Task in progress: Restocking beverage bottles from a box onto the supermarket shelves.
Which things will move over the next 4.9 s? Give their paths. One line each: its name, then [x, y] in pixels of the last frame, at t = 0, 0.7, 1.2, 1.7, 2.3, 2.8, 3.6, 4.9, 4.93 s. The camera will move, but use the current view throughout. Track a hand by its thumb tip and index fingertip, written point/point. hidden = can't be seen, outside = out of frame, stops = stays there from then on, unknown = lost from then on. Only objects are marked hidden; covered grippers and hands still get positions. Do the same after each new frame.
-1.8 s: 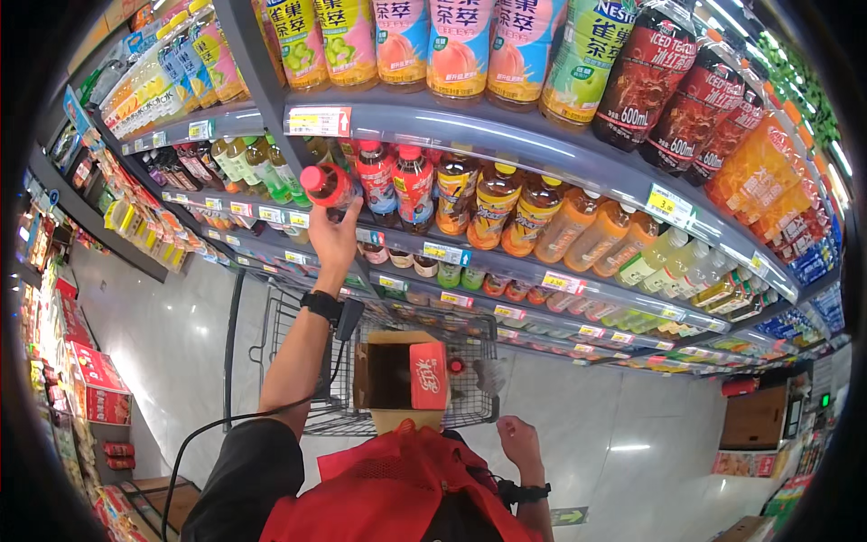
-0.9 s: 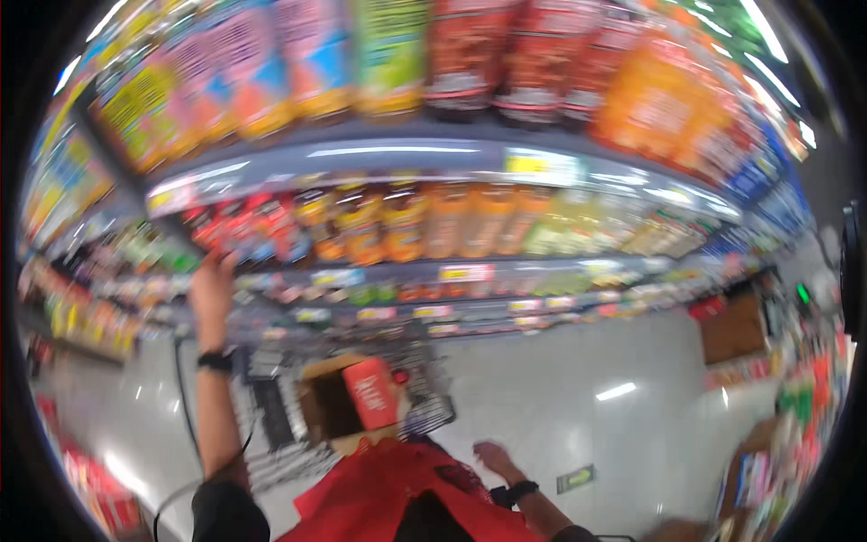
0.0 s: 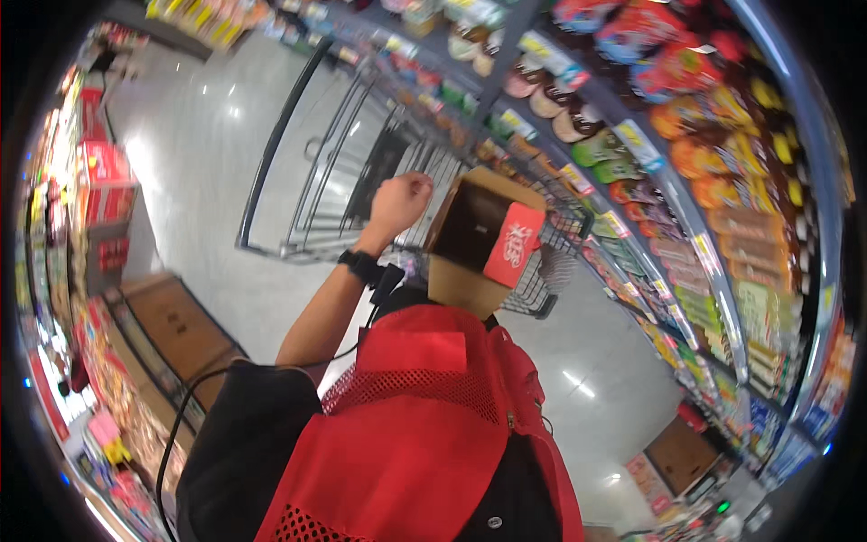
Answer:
red-capped iced tea bottle: [527, 244] [527, 244] [525, 247] [538, 274] [469, 275] [542, 345] [598, 421] [616, 389] [601, 382]
red iced tea cardboard box: [488, 237] [425, 228] [425, 239] [434, 233] stops
left hand: [429, 186]/[426, 180] [371, 227]/[369, 235] [372, 228]/[358, 218] [464, 254]/[468, 218] [459, 320]/[464, 275] [506, 379]/[528, 331] [700, 95]/[755, 73] [568, 395]/[608, 359] [568, 393]/[604, 360]
right hand: [534, 403]/[524, 410] [527, 274]/[549, 258] [521, 249]/[531, 242] [553, 274]/[562, 273] [470, 309]/[502, 275] [499, 349]/[521, 327] [576, 410]/[593, 405] [563, 369]/[590, 346] [557, 364]/[585, 339]

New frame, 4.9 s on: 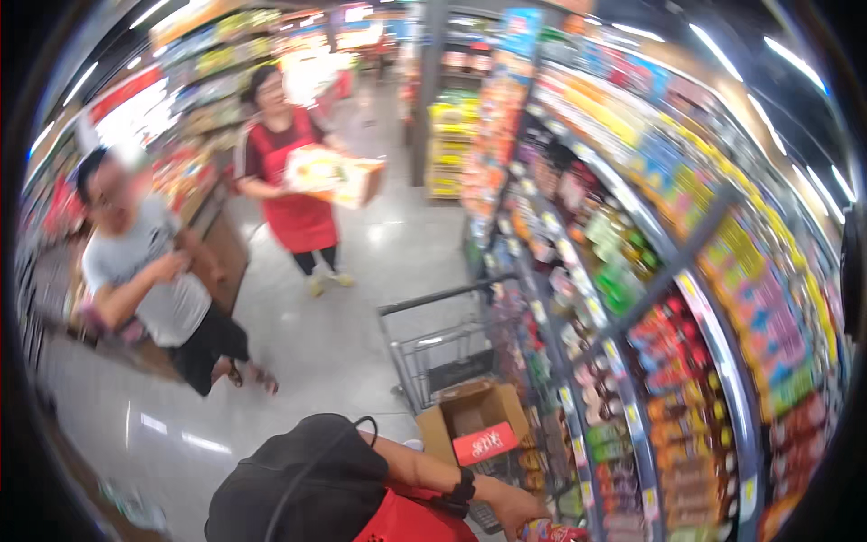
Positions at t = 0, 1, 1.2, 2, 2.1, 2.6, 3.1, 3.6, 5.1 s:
red-capped iced tea bottle: [550, 533] [519, 522] [545, 520] outside outside [516, 535] [498, 508] [480, 492] [489, 510]
left hand: outside/[553, 530] [464, 526]/[493, 507] [488, 527]/[518, 507] outside outside outside/[520, 525] [501, 528]/[503, 515] [490, 518]/[490, 508] [488, 533]/[493, 519]
right hand: [526, 507]/[551, 502] [494, 526]/[524, 518] outside outside outside outside/[632, 529] [720, 503]/[733, 499] [726, 509]/[732, 504] [751, 529]/[756, 527]

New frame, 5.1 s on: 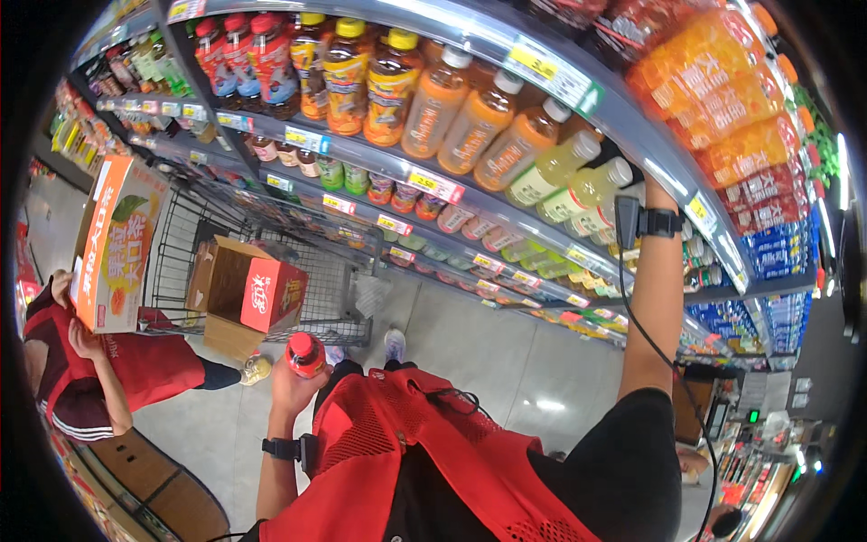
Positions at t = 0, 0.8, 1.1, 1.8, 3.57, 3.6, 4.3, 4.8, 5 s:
red-capped iced tea bottle: [305, 355] [243, 373] [203, 354] [55, 279] [55, 279] [55, 279] [55, 279] hidden hidden
red iced tea cardboard box: [247, 291] [247, 291] [247, 291] [247, 291] [247, 291] [247, 291] [247, 291] [257, 280] [287, 283]
left hand: [329, 372]/[316, 357] [317, 353]/[304, 327] [293, 333]/[256, 317] [368, 487]/[372, 492] [328, 515]/[330, 512] [330, 514]/[332, 510] [244, 361]/[253, 365] [263, 330]/[271, 337] [321, 317]/[323, 322]
right hand: [641, 126]/[647, 122] [538, 111]/[561, 103] [541, 124]/[560, 95] [431, 312]/[426, 317] [469, 406]/[470, 406] [471, 404]/[472, 404] [506, 436]/[504, 435] [504, 461]/[501, 463] [503, 456]/[500, 459]

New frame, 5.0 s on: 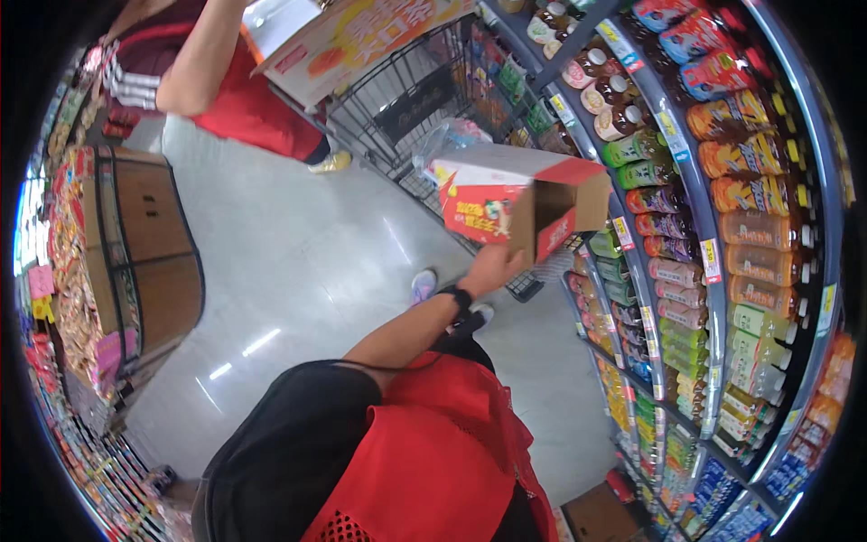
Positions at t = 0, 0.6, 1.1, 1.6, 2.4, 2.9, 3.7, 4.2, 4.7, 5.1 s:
red iced tea cardboard box: [515, 201] [523, 212] [519, 141] [490, 137] [520, 152] [520, 205] [510, 183] stops
gray striped cloth: [549, 261] [549, 261] [549, 261] [549, 261] [559, 284] [567, 424] [570, 414] [510, 391] [475, 411] [466, 394]
left hand: [520, 255]/[511, 258] [532, 264]/[525, 265] [504, 105]/[511, 109] [504, 98]/[516, 97] [554, 227]/[552, 224] [544, 288]/[546, 282] [298, 318]/[301, 320] [284, 366]/[288, 363] [261, 310]/[266, 311] [271, 294]/[276, 294]
right hand: [523, 465]/[518, 465] [516, 468]/[511, 468] [510, 432]/[506, 432] [546, 356]/[546, 354] [563, 309]/[563, 313] [571, 432]/[571, 439] [589, 415]/[586, 400] [550, 403]/[544, 384] [509, 422]/[506, 401] [493, 405]/[496, 388]

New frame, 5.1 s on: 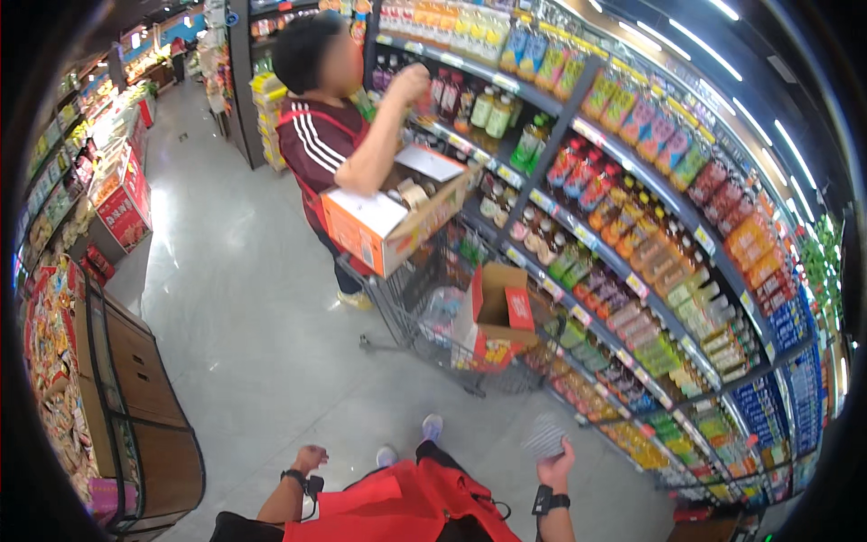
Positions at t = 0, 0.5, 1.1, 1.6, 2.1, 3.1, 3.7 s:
gray striped cloth: [545, 438] [538, 404] [615, 233] [569, 212] [498, 472] [570, 394] [546, 361]
left hand: [322, 452]/[325, 452] [319, 449]/[322, 451] [330, 411]/[332, 413] [317, 434]/[320, 436] [294, 402]/[297, 407] [288, 427]/[291, 431] [301, 458]/[303, 463]
right hand: [565, 438]/[560, 429] [552, 404]/[548, 398] [600, 284]/[594, 269] [555, 299]/[559, 273] [519, 482]/[517, 477] [570, 392]/[574, 396] [536, 374]/[537, 374]

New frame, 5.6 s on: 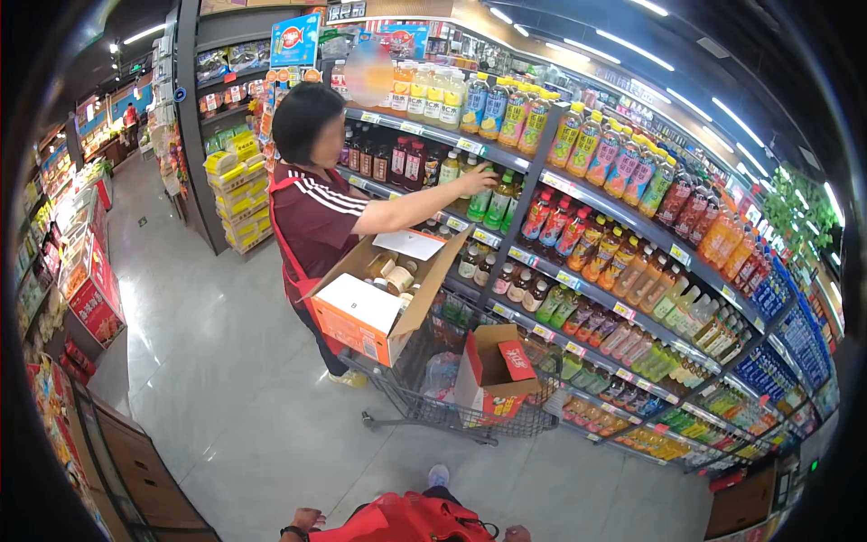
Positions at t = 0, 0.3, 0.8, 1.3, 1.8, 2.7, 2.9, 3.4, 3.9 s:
orange and white carton of tea bottles: [386, 291] [386, 291] [386, 291] [386, 291] [386, 330] [376, 360] [379, 357] [385, 353] [389, 356]
left hand: [318, 510]/[321, 512] [323, 497]/[327, 499] [325, 517]/[328, 519] [333, 508]/[337, 510] [322, 459]/[325, 456] [292, 426]/[304, 419] [319, 409]/[289, 396] [333, 415]/[304, 362] [337, 413]/[315, 358]
right hand: [502, 531]/[501, 530] [499, 533]/[497, 538] [509, 512]/[507, 516] [479, 309]/[466, 327] [451, 317]/[450, 335] [468, 371]/[457, 374] [466, 367]/[459, 365] [429, 370]/[459, 356] [428, 376]/[446, 363]

